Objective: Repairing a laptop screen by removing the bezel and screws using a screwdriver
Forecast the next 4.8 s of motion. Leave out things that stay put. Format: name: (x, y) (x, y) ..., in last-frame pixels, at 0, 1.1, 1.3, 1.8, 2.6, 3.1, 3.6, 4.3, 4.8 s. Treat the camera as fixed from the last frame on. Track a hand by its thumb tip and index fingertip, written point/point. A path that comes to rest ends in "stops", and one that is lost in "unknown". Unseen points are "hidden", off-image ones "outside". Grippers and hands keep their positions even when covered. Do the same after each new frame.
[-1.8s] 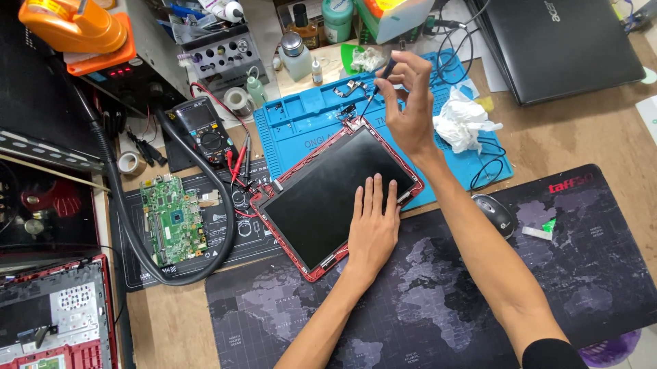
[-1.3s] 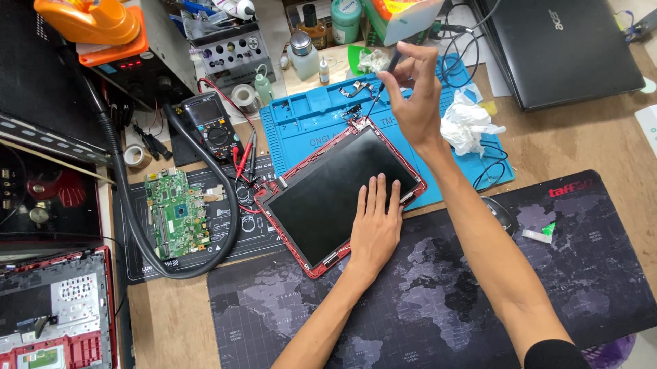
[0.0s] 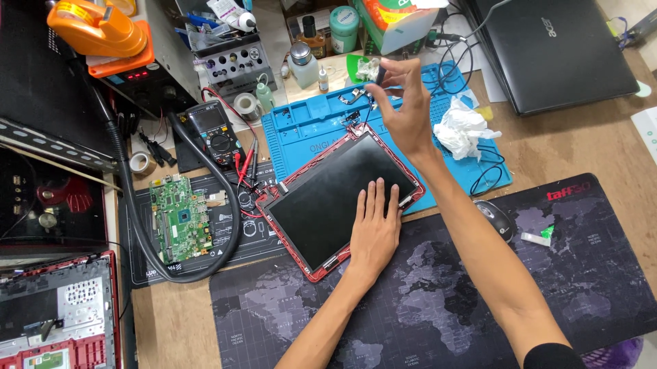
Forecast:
dark-handled precision screwdriver: (375, 94) (443, 163) (445, 162) (443, 165) (440, 168) (443, 163) (445, 167) (443, 162) (442, 160)
left hand: (401, 212)/(396, 185) (401, 210)/(397, 185) (400, 210)/(397, 185) (401, 210)/(397, 185) (400, 210)/(396, 185) (399, 209)/(396, 186) (375, 202)/(374, 171) stops
right hand: (368, 87)/(385, 68) (454, 153)/(473, 138) (457, 152)/(477, 136) (448, 157)/(474, 144) (441, 158)/(467, 152) (454, 149)/(469, 145) (453, 155)/(480, 152) (454, 153)/(467, 147) (452, 152)/(473, 135)

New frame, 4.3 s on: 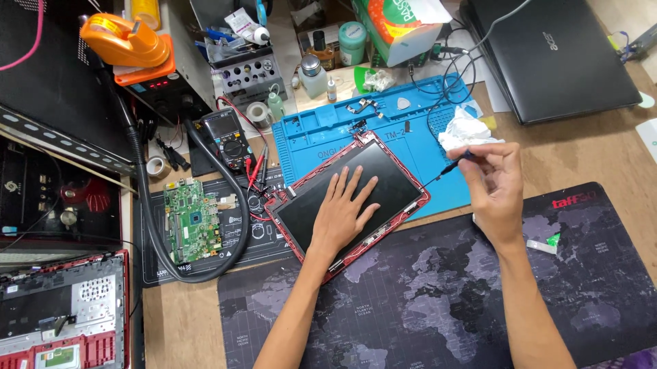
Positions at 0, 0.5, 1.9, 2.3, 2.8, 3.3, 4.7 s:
dark-handled precision screwdriver: (449, 168) (448, 167) (411, 179) (412, 181) (412, 183) (413, 183) (277, 186)
left hand: (381, 206)/(378, 177) (380, 207)/(377, 178) (338, 182)/(345, 192) (344, 182)/(345, 183) (291, 144)/(289, 142) (284, 146)/(291, 142) (274, 215)/(249, 192)
right hand: (460, 159)/(472, 154) (458, 159)/(478, 142) (430, 160)/(438, 150) (429, 164)/(437, 151) (428, 163)/(436, 152) (429, 163)/(437, 151) (284, 180)/(297, 157)

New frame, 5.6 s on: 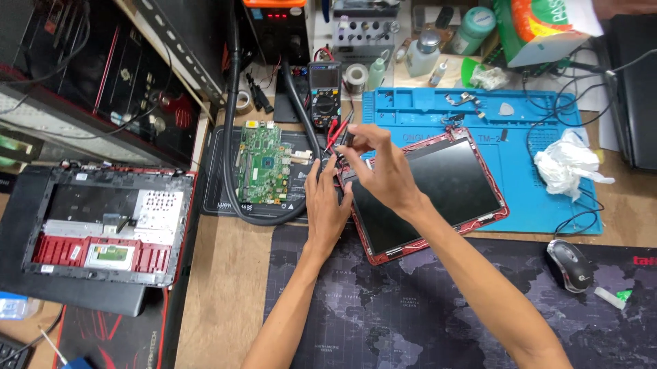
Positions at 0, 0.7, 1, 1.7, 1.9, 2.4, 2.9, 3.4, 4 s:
dark-handled precision screwdriver: (348, 151) (351, 146) (351, 150) (354, 150) (352, 148) (352, 152) (350, 153) (410, 145) (461, 190)
left hand: (349, 184)/(334, 154) (347, 182)/(335, 155) (347, 183)/(336, 157) (347, 184)/(338, 162) (348, 183)/(341, 167) (347, 184)/(342, 171) (343, 182)/(342, 172) (343, 178)/(341, 184) (342, 179)/(337, 186)
right hand: (342, 151)/(352, 129) (354, 141)/(357, 131) (353, 148)/(356, 139) (346, 153)/(355, 142) (347, 149)/(349, 139) (350, 152)/(352, 142) (350, 150)/(356, 135) (424, 128)/(448, 110) (464, 159)/(468, 141)

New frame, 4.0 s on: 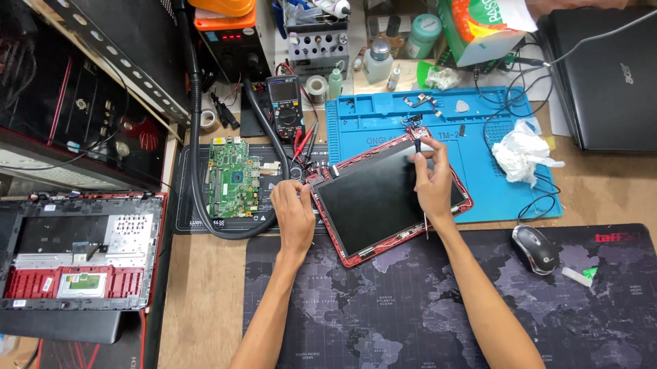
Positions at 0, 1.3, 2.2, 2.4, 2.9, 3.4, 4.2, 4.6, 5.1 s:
left hand: (306, 186)/(303, 194) (338, 137)/(346, 131) (341, 138)/(349, 129) (342, 136)/(349, 130) (344, 135)/(352, 129) (345, 134)/(350, 125) (342, 134)/(353, 131) (345, 137)/(353, 129) (308, 154)/(309, 168)
right hand: (421, 157)/(423, 140) (421, 159)/(423, 141) (422, 158)/(425, 140) (422, 158)/(425, 140) (422, 159)/(427, 140) (422, 158)/(428, 139) (423, 158)/(428, 139) (425, 158)/(431, 138) (430, 156)/(449, 136)

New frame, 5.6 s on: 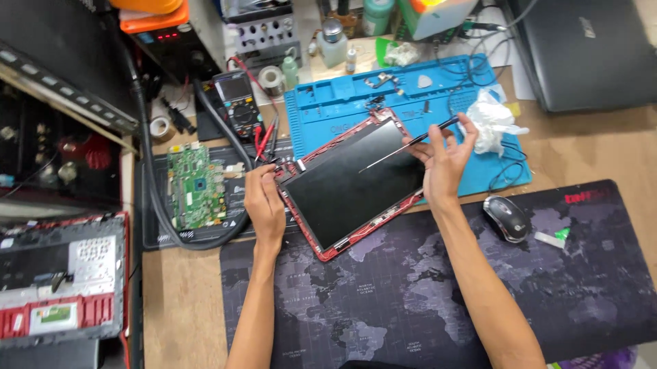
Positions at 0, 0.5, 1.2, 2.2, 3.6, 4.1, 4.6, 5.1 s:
dark-handled precision screwdriver: (413, 144) (478, 138) (436, 104) (422, 95) stops
left hand: (265, 174)/(275, 168) (279, 175)/(285, 171) (271, 178)/(282, 172) (265, 181)/(281, 172) stops
right hand: (434, 128)/(461, 115) (504, 124)/(550, 113) (444, 90)/(467, 76) (421, 78)/(449, 63) (432, 71)/(442, 63) (431, 70)/(449, 61) (426, 69)/(449, 59) (432, 70)/(447, 61)

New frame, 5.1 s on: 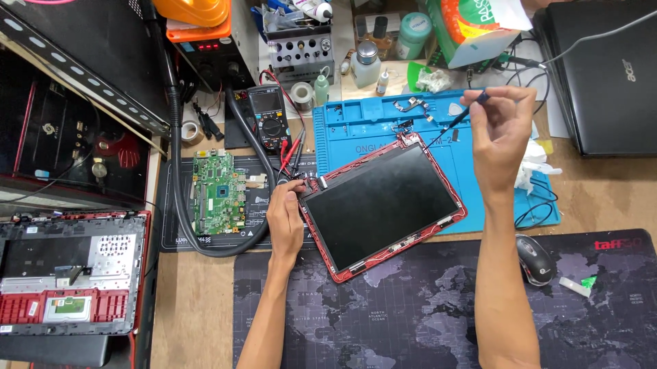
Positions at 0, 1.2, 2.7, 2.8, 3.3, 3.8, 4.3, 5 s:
dark-handled precision screwdriver: (456, 120) (459, 116) (386, 176) stops
left hand: (288, 192)/(305, 184) (308, 194)/(310, 189) (336, 204)/(336, 201) (335, 203)/(336, 201) (331, 169)/(332, 170) (334, 126)/(335, 124) (317, 139)/(336, 129) (327, 140)/(339, 132)
right hand: (471, 100)/(489, 92) (473, 104)/(510, 81) (412, 162)/(416, 155) stops

